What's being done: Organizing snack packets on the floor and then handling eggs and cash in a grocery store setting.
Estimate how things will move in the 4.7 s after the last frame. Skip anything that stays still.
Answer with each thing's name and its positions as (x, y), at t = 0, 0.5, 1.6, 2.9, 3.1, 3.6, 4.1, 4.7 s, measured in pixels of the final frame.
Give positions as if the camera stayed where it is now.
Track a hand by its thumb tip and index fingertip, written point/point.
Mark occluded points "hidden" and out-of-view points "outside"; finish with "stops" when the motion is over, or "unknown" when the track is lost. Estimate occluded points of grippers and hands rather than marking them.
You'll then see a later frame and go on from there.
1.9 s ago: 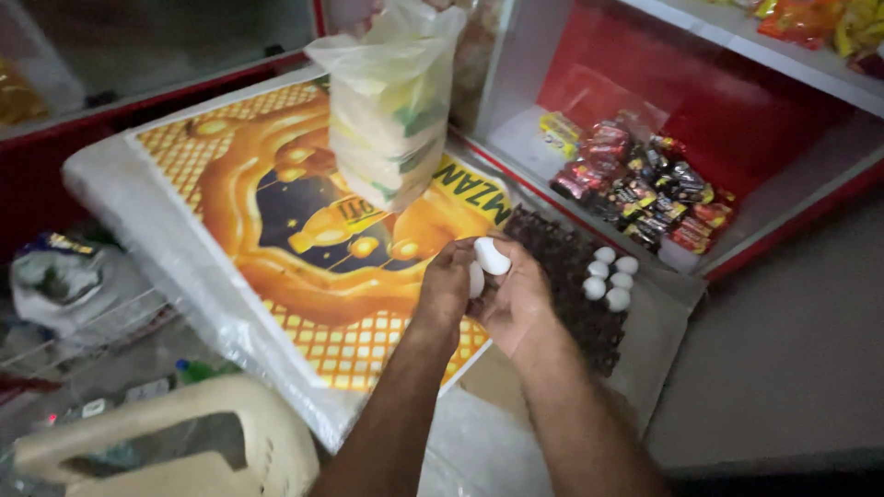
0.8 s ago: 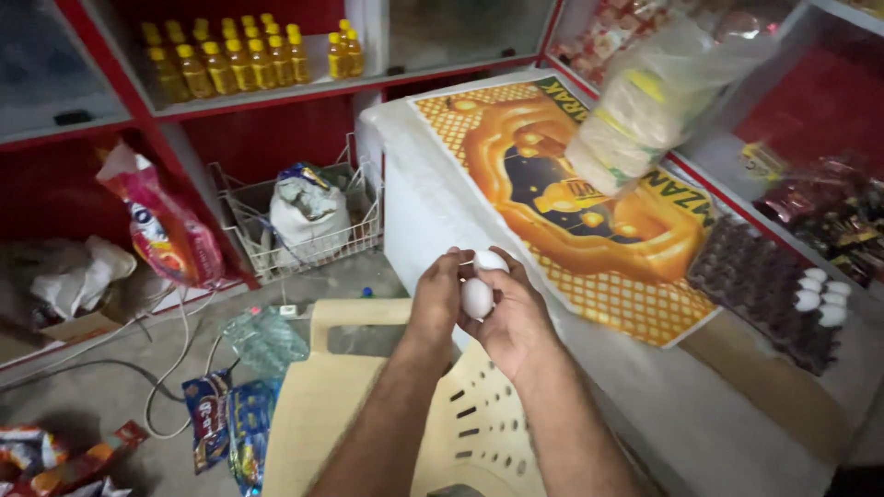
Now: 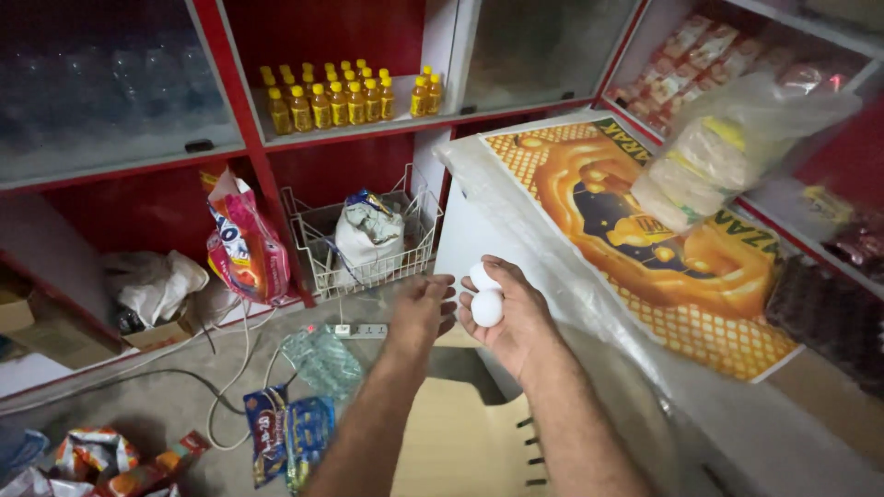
two white eggs: (486, 294) (380, 301) (372, 229) (377, 196) (380, 194) (390, 185) (404, 207) (408, 219)
left hand: (439, 283)/(451, 283) (341, 283)/(355, 284) (350, 239)/(356, 241) (344, 194)/(349, 196) (348, 189)/(350, 190) (364, 186)/(364, 185) (381, 204)/(380, 198) (390, 223)/(387, 226)
right hand: (490, 266)/(485, 262) (381, 272)/(384, 271) (370, 207)/(374, 210) (372, 182)/(377, 183) (376, 179)/(381, 182) (386, 173)/(390, 174) (399, 197)/(402, 197) (401, 215)/(402, 215)

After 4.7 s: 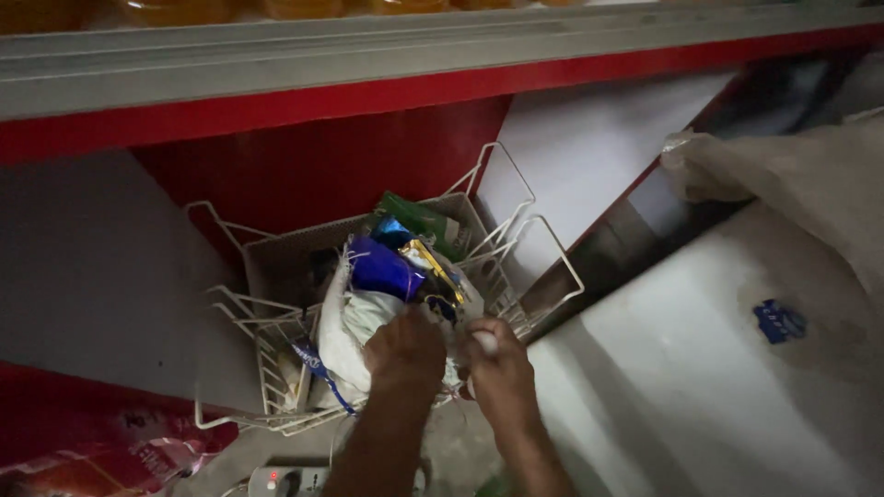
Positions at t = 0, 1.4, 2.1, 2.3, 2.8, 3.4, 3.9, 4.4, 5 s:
two white eggs: (482, 348) (486, 335) (522, 328) (536, 341) (588, 381) (547, 367) (529, 365) (521, 353) (524, 350)
blue plastic packet: (383, 269) (434, 284) (481, 279) (485, 270) (506, 301) (493, 335) (510, 335) (474, 367) (483, 336)
pale grey-green cloth: (380, 318) (467, 410) stops
left hand: (430, 327)/(419, 327) (429, 299)/(423, 283) (456, 312)/(424, 251) (461, 318)/(422, 240) (459, 286)/(397, 258) (467, 316)/(462, 312) (480, 351)/(481, 316) (441, 311)/(438, 304) (433, 322)/(444, 294)
right hand: (466, 337)/(466, 330) (468, 299)/(479, 293) (522, 286)/(517, 281) (548, 285)/(540, 280) (600, 330)/(591, 323) (530, 309)/(529, 315) (514, 325)/(509, 327) (492, 347)/(491, 339) (495, 355)/(506, 339)

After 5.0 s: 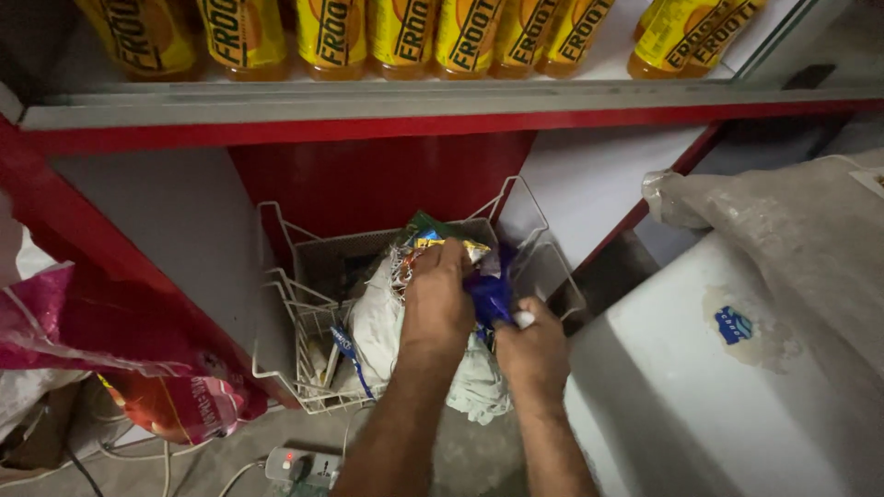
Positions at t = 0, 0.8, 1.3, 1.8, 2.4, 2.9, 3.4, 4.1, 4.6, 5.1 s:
two white eggs: (524, 320) (525, 312) (514, 316) (401, 372) (290, 401) (296, 395) (439, 349) outside outside outside
blue plastic packet: (490, 297) (496, 302) (470, 311) (364, 391) (293, 453) (285, 438) (371, 368) outside outside (849, 270)
left hand: (452, 286)/(462, 264) (468, 292)/(469, 270) (431, 307)/(432, 263) (301, 333)/(308, 335) (263, 394)/(257, 397) (262, 390)/(251, 397) (381, 284)/(369, 283) outside outside outside
right hand: (499, 321)/(510, 311) (501, 321)/(512, 299) (501, 339)/(508, 303) (404, 336)/(376, 324) (282, 412)/(288, 383) (285, 400)/(315, 377) (409, 296)/(413, 293) outside outside outside

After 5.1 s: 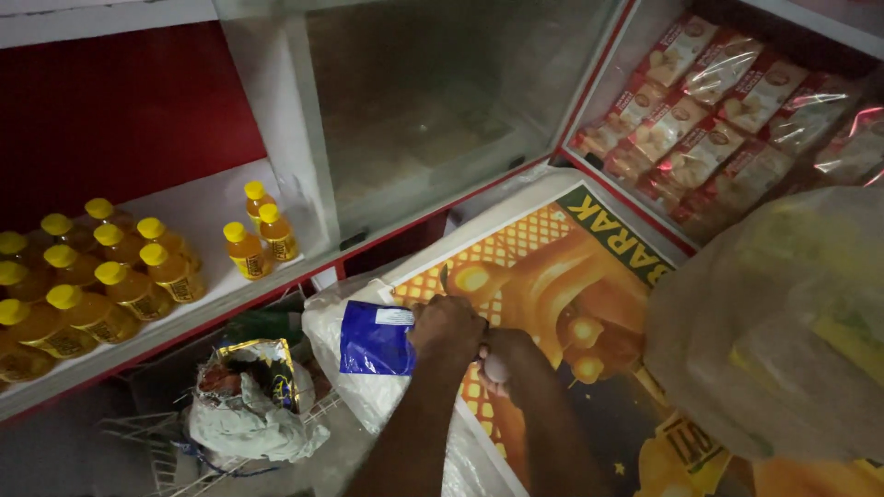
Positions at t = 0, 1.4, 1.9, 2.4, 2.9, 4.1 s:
blue plastic packet: (383, 338) (377, 327) (396, 335) (461, 315) (444, 301) outside
left hand: (480, 318)/(464, 319) (486, 309)/(483, 313) (479, 289)/(467, 283) (479, 309)/(470, 299) (461, 300)/(459, 295) outside
right hand: (485, 334)/(480, 341) (475, 323)/(475, 328) (475, 308)/(488, 308) (486, 287)/(515, 267) (454, 264)/(458, 260) outside

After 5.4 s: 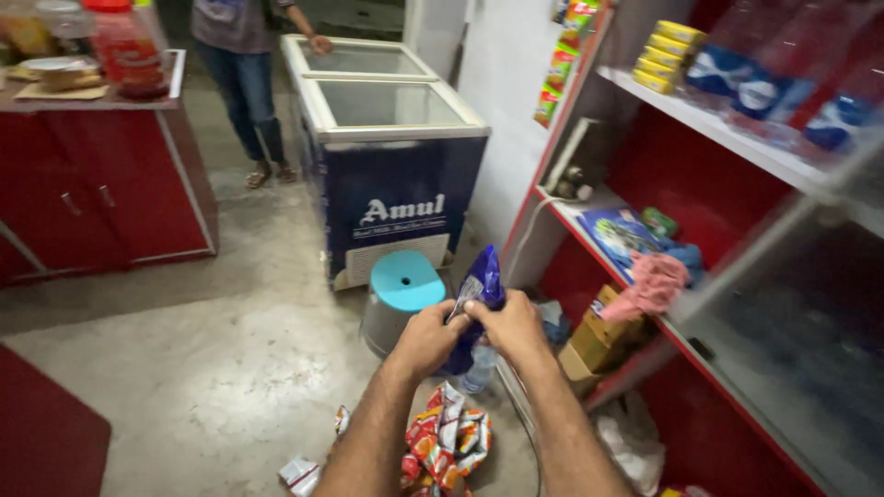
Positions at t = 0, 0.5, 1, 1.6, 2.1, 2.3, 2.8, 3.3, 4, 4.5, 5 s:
blue plastic packet: (474, 306) (372, 257) (354, 219) (329, 150) (323, 87) (313, 79) (321, 60) (322, 64) (324, 57) outside hidden
left hand: (470, 316)/(468, 313) (366, 269)/(367, 261) (351, 221)/(350, 227) (326, 151)/(327, 164) (302, 94)/(285, 97) (293, 80)/(291, 87) (310, 69)/(307, 60) (314, 64)/(314, 65) (314, 70)/(315, 62) (305, 61)/(311, 62) (329, 86)/(334, 88)
right hand: (469, 305)/(481, 305) (369, 254)/(384, 250) (348, 211)/(359, 221) (329, 136)/(333, 145) (312, 84)/(319, 94) (306, 76)/(310, 88) (314, 58)/(319, 61) (320, 59)/(324, 68) (321, 57)/(323, 64) (337, 62)/(341, 76) (354, 102)/(359, 103)

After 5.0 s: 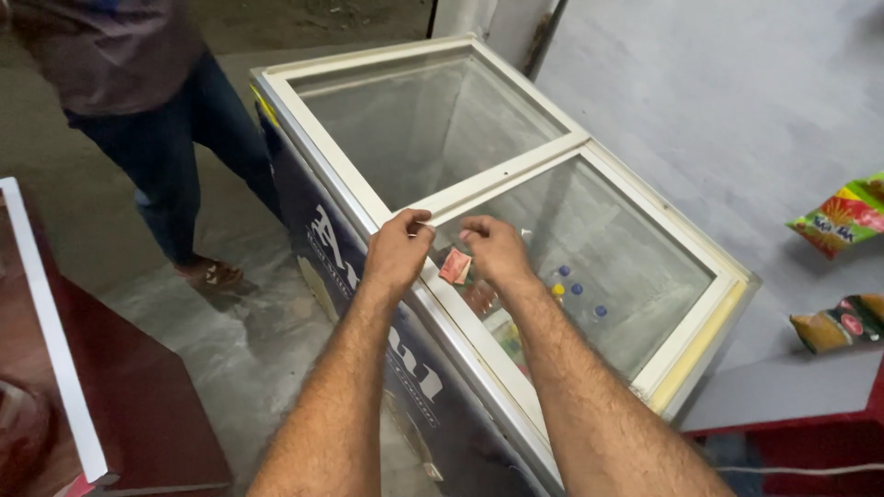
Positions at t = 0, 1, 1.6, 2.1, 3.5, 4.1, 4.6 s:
orange-pink banknote: (454, 266) (451, 243) (432, 235) (445, 259) (730, 491) outside outside
left hand: (429, 228)/(425, 215) (455, 240)/(446, 242) (447, 240)/(430, 240) (445, 246)/(443, 245) (767, 468)/(747, 452) outside outside
right hand: (465, 233)/(464, 224) (455, 247)/(458, 236) (450, 254)/(444, 243) (448, 250)/(445, 245) outside outside outside

